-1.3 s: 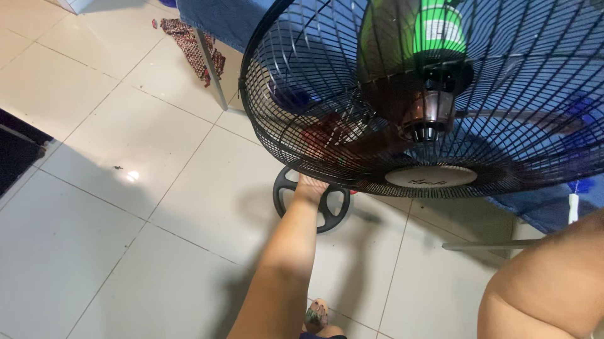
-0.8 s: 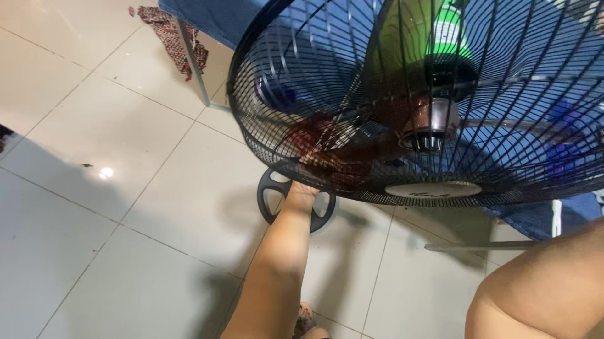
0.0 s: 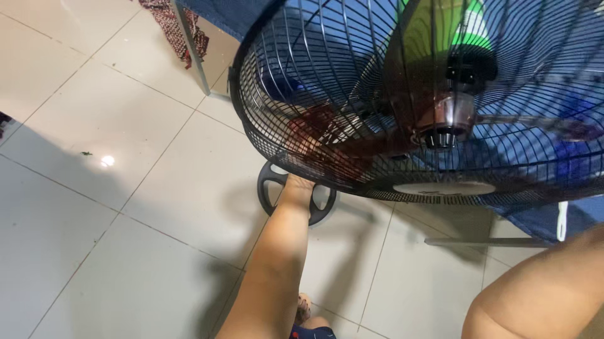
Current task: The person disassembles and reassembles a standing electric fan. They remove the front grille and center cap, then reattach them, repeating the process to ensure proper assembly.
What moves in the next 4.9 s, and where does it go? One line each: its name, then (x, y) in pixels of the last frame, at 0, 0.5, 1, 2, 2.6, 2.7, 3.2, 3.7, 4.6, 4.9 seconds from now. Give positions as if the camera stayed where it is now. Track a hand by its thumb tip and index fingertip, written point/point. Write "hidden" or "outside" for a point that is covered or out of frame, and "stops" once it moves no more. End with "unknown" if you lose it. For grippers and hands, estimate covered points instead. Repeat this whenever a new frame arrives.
black wire front fan grille: (436, 115) (440, 104) (468, 84) (453, 88) (438, 93) (438, 91) (420, 96) (424, 99) (460, 99) (462, 94)
left hand: (301, 128)/(319, 122) (296, 122)/(319, 114) (299, 124)/(326, 115) (320, 119)/(345, 111) (322, 116)/(344, 106) (322, 115)/(345, 105) (330, 122)/(354, 112) (324, 119)/(347, 107) (231, 58)/(261, 44) (222, 49)/(250, 46)
right hand: outside outside outside outside/(595, 125) (489, 168)/(475, 139) (486, 169)/(471, 140) (460, 162)/(446, 140) (458, 166)/(446, 143) outside outside

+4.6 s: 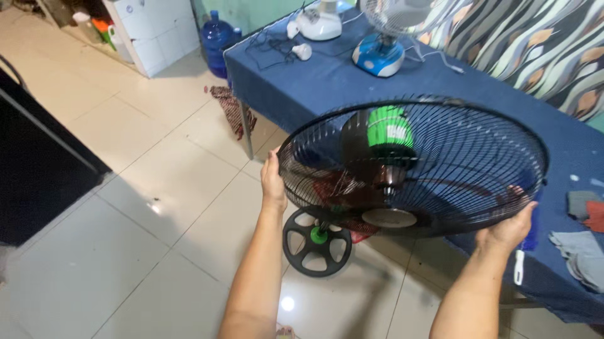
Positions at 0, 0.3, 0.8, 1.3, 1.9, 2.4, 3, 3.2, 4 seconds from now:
black wire front fan grille: (401, 177) (398, 174) (414, 175) (422, 174) (427, 180) (436, 193) stops
left hand: (270, 154)/(286, 145) (267, 149)/(281, 146) (331, 124)/(321, 108) (452, 106)/(450, 100) (446, 114)/(424, 89) (452, 147)/(434, 101) (451, 201)/(444, 159) (452, 152)/(441, 113) (369, 83)/(430, 59)
right hand: (539, 205)/(517, 187) (544, 206)/(528, 186) (544, 157)/(540, 143) (458, 119)/(473, 104) (462, 160)/(507, 127) (478, 199)/(529, 180) (487, 209)/(522, 177) (573, 175)/(537, 132) outside/(567, 104)

